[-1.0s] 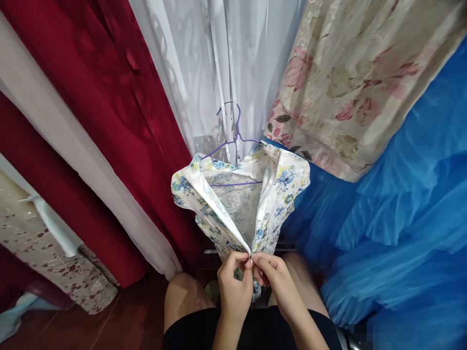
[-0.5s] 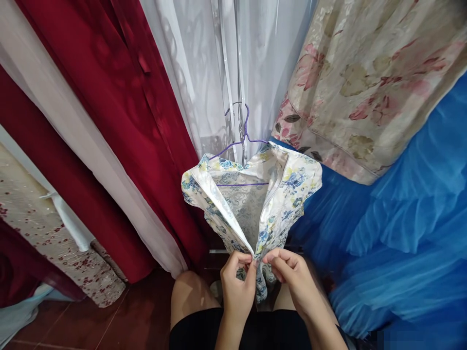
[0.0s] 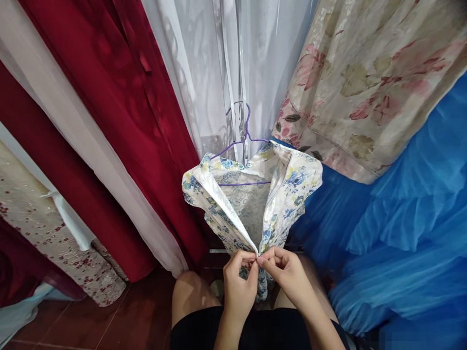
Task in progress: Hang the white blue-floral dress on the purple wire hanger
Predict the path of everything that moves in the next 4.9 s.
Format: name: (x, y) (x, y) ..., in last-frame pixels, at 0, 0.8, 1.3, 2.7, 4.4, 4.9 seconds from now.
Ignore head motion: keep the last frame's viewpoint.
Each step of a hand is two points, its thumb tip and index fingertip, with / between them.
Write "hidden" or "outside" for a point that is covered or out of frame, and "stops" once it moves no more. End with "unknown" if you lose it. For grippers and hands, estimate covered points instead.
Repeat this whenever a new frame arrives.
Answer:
white blue-floral dress: (250, 216) (251, 217) (242, 214) (254, 216) (288, 291) (318, 281)
left hand: (256, 260)/(256, 261) (259, 265)/(261, 261) (255, 262)/(250, 258) (255, 171)/(257, 173) (296, 269)/(298, 258) (254, 279)/(239, 283)
right hand: (257, 257)/(261, 265) (269, 251)/(274, 261) (249, 209)/(258, 217) (258, 174)/(259, 180) (283, 277)/(272, 268) (343, 227)/(352, 232)

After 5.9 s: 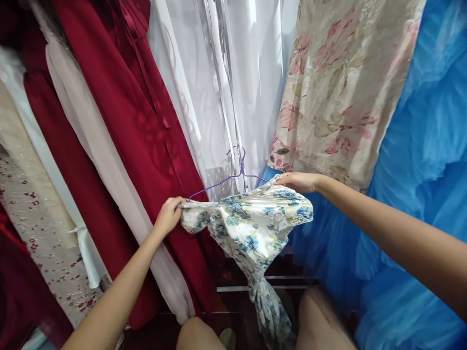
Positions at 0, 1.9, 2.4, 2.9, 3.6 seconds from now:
white blue-floral dress: (252, 238) hidden hidden (242, 257) (244, 254)
right hand: (272, 185)/(268, 189) (321, 347)/(258, 275) (272, 283)/(260, 291) (256, 259)/(259, 271) (263, 282)/(268, 301)

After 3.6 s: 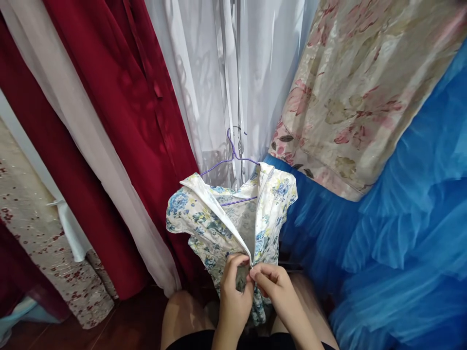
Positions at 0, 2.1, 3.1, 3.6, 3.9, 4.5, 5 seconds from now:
white blue-floral dress: (233, 238) (230, 240) (245, 225) (262, 253) (253, 295) (281, 289) (259, 242)
left hand: (248, 270)/(250, 260) (239, 312)/(241, 305) (173, 191)/(176, 194) (214, 224)/(216, 230) (262, 249)/(266, 258) (254, 304)/(254, 297) (233, 238)/(242, 238)
right hand: (249, 267)/(252, 285) (254, 174)/(245, 179) (249, 211)/(248, 222) (287, 252)/(290, 269) (263, 303)/(256, 268) (290, 247)/(291, 256) (262, 165)/(263, 168)

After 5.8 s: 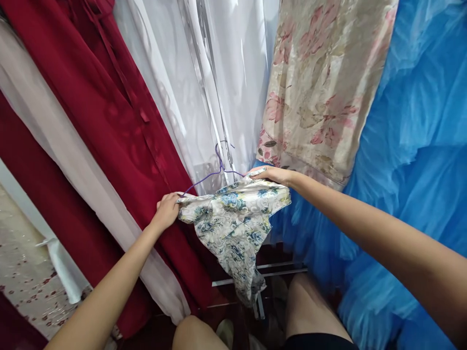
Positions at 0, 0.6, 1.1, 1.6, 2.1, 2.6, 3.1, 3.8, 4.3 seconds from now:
white blue-floral dress: (237, 228) (237, 243) (243, 247) (207, 304) (222, 301) (216, 312) (211, 307) (208, 303) (233, 255)
purple wire hanger: (222, 174) (222, 174) (182, 190) (175, 233) (160, 229) (174, 233) (177, 245) (188, 231) (245, 176)
left hand: (179, 202)/(186, 200) (182, 186)/(192, 193) (187, 180)/(189, 194) (216, 191)/(223, 207) (194, 192)/(194, 195) (188, 194)/(222, 202) (192, 204)/(227, 214) (215, 192)/(239, 200) unknown
right hand: (251, 179)/(245, 176) (286, 182)/(280, 187) (258, 204)/(238, 195) (242, 248)/(229, 205) (275, 227)/(284, 239) (275, 243)/(264, 220) (241, 256)/(220, 235) (238, 243)/(231, 210) (272, 212)/(265, 180)

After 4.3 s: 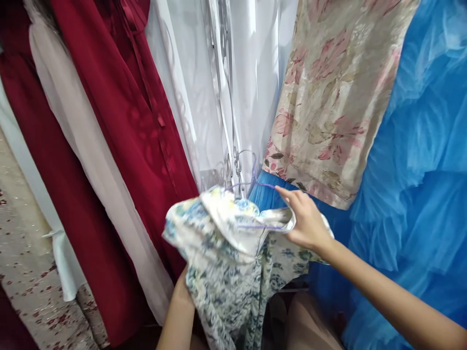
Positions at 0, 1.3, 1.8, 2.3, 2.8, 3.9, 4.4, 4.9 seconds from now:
white blue-floral dress: (237, 262) (248, 258) (253, 260) (254, 250) (254, 245) (260, 261) (277, 317) (288, 316)
purple wire hanger: (255, 184) (244, 177) stops
right hand: (279, 222)/(274, 190) (262, 261)/(262, 269) (261, 270)/(267, 283) (249, 261)/(257, 277) (250, 190)/(256, 200) (269, 244)/(272, 254) (273, 272)/(260, 264) (289, 281)/(276, 263)

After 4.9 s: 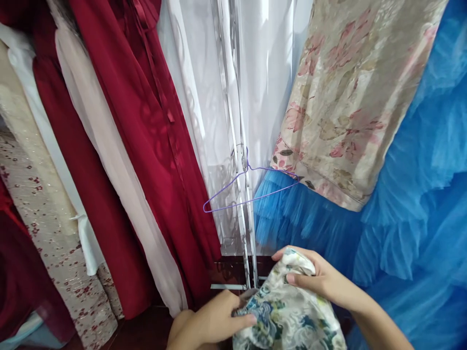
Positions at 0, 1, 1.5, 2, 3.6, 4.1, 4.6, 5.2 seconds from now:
white blue-floral dress: (285, 311) (241, 235) (265, 250) (249, 255) hidden (242, 254) (233, 254) (242, 249)
purple wire hanger: (248, 171) (246, 174) (245, 173) (245, 173) hidden (239, 176) stops
left hand: (251, 315)/(245, 320) (219, 186)/(225, 182) (220, 185)/(219, 187) (204, 197)/(201, 194) unknown
right hand: (287, 277)/(276, 260) (289, 208)/(284, 186) (291, 194)/(291, 196) (293, 190)/(286, 201) (278, 321)/(262, 309) (256, 261)/(257, 259) (244, 260)/(250, 269) (251, 279)/(259, 294)

